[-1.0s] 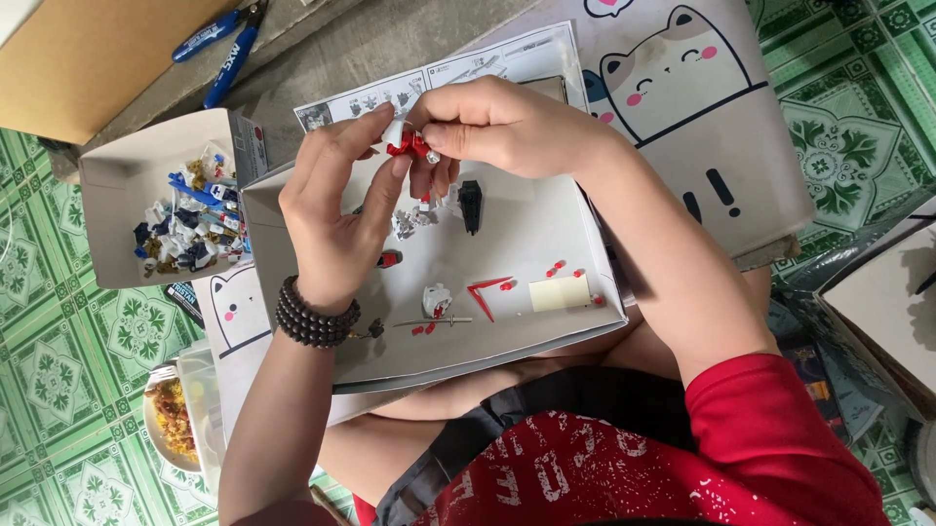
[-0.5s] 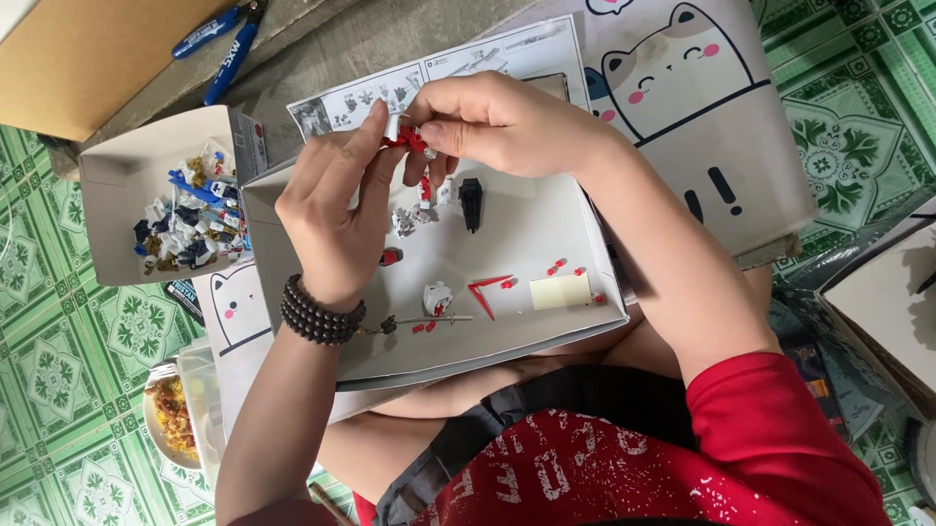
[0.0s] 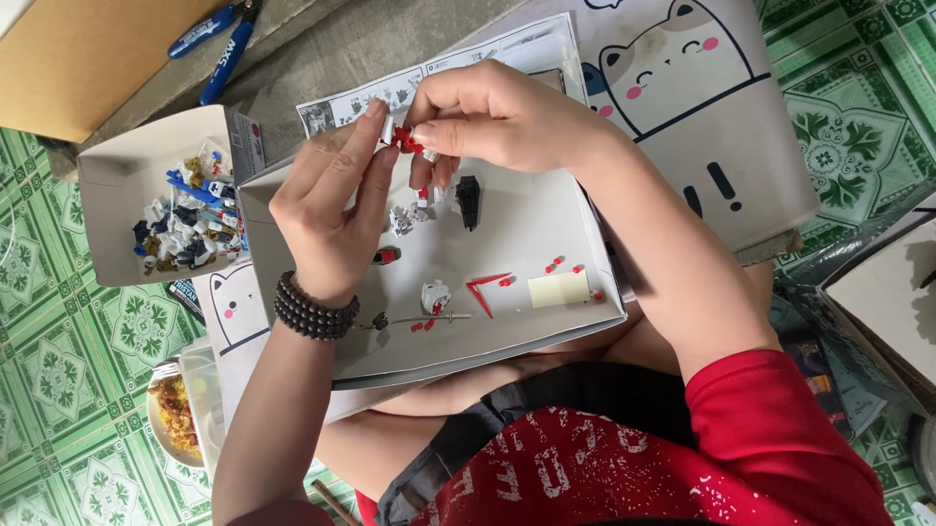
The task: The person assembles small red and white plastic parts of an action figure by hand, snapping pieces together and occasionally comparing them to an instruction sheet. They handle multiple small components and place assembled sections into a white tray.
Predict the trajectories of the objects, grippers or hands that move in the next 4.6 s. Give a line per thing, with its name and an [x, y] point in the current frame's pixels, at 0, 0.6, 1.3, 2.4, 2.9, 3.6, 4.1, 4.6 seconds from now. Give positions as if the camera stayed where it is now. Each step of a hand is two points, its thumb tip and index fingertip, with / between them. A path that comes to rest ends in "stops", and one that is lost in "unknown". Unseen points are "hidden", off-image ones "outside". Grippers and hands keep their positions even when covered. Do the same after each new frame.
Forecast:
red and white action figure limb assembly: [405, 139] [415, 149] [396, 123] [396, 134] [386, 124] [392, 125] [397, 129] [384, 125]
left hand: [393, 155]/[382, 110] [399, 160]/[393, 119] [382, 168]/[356, 89] [389, 146]/[391, 110] [392, 146]/[367, 101] [388, 147]/[379, 122] [386, 149]/[387, 123] [383, 138]/[362, 110]
right hand: [425, 140]/[421, 153] [430, 149]/[431, 162] [421, 142]/[421, 126] [413, 154]/[410, 133] [411, 150]/[384, 106] [410, 154]/[386, 118] [414, 155]/[386, 120] [420, 161]/[380, 90]

